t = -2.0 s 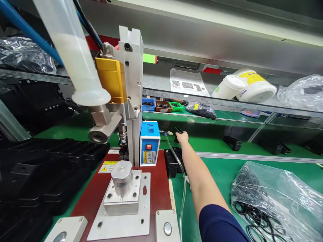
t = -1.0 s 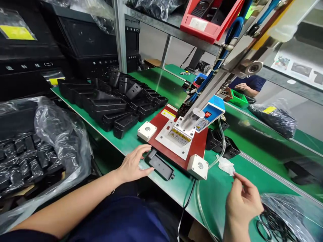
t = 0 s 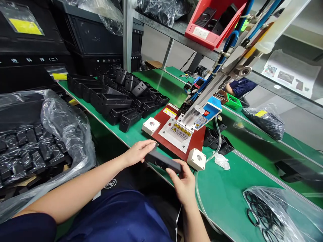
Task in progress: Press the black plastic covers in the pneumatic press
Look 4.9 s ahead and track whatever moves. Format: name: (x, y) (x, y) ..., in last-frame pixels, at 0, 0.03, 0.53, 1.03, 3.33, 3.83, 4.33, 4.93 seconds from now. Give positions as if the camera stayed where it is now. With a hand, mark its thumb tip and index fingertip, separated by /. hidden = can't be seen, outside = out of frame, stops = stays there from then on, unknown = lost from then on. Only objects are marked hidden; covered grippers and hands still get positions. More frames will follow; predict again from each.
black ribbed plastic cover: (163, 160) (164, 161) (175, 152) (207, 105) (200, 108) stops
left hand: (155, 145)/(158, 146) (155, 145)/(159, 145) (166, 151)/(167, 139) (197, 95)/(196, 90) (163, 155)/(162, 156) (163, 155)/(163, 156) (162, 153)/(163, 155) (162, 151)/(163, 153)
right hand: (169, 169)/(172, 162) (171, 168)/(173, 161) (180, 164)/(185, 152) (210, 114)/(214, 107) unknown

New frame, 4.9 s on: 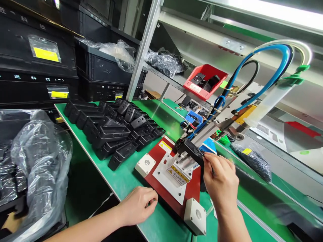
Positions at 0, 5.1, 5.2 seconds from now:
left hand: (154, 201)/(155, 205) (172, 225)/(173, 221) outside/(186, 216)
right hand: (207, 160)/(202, 158) outside outside

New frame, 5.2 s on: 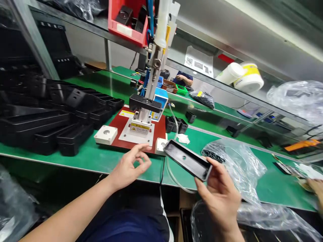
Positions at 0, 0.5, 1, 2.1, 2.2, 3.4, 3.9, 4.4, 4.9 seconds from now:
black hollow plastic housing: (187, 160) (146, 152) (138, 152) (147, 158) (153, 131) (149, 99) stops
left hand: (149, 162)/(149, 147) (133, 151)/(131, 130) (131, 143)/(133, 135) (141, 154)/(149, 139) (140, 131)/(143, 120) (139, 90)/(147, 92) (138, 85)/(145, 89) stops
right hand: (200, 179)/(210, 161) (156, 171)/(166, 152) (145, 167)/(162, 144) (153, 161)/(158, 144) (156, 136)/(165, 121) (159, 96)/(156, 93) (161, 96)/(155, 92) stops

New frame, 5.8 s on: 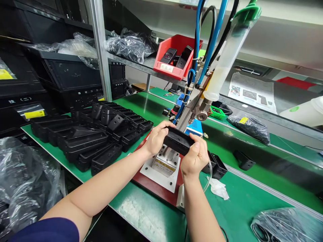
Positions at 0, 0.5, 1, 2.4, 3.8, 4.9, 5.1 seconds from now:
black hollow plastic housing: (178, 141) (178, 141) (174, 139) (181, 139) (203, 142) (226, 231) (211, 233)
left hand: (166, 129)/(174, 130) (168, 130)/(172, 123) (168, 128)/(175, 128) (165, 128)/(170, 129) (171, 117)/(175, 132) (176, 133)/(174, 139) (168, 134)/(173, 133)
right hand: (197, 144)/(188, 136) (194, 140)/(190, 132) (186, 139)/(181, 133) (188, 146)/(196, 134) (223, 157)/(217, 147) (248, 218)/(229, 203) (209, 216)/(205, 199)

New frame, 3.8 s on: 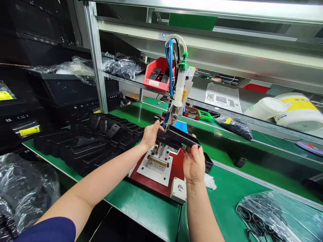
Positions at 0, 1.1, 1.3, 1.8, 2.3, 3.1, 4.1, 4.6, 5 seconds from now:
black hollow plastic housing: (183, 136) (209, 206) (195, 207) (182, 214) (187, 192) (203, 198) (200, 197) stops
left hand: (158, 120)/(163, 132) (164, 132)/(163, 138) (158, 134)/(162, 133) (125, 172)/(131, 166) (125, 171)/(132, 162) (122, 166)/(127, 160) stops
right hand: (196, 144)/(194, 139) (223, 192)/(211, 185) (193, 193)/(192, 184) (176, 214)/(179, 186) (185, 192)/(184, 184) (208, 183)/(202, 182) (204, 181)/(199, 181) stops

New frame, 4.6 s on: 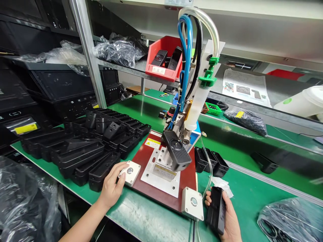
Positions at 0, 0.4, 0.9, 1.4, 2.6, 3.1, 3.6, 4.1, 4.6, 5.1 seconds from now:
black hollow plastic housing: (216, 210) (216, 210) (215, 210) (215, 210) hidden hidden (215, 209) (220, 211) (206, 209) (184, 200)
left hand: (123, 173)/(128, 166) (123, 173)/(128, 166) (123, 173)/(128, 166) (123, 173)/(129, 166) (123, 173)/(128, 167) (123, 173)/(128, 166) (123, 173)/(128, 166) (122, 178)/(125, 170) (169, 225)/(168, 188) (168, 215)/(172, 189)

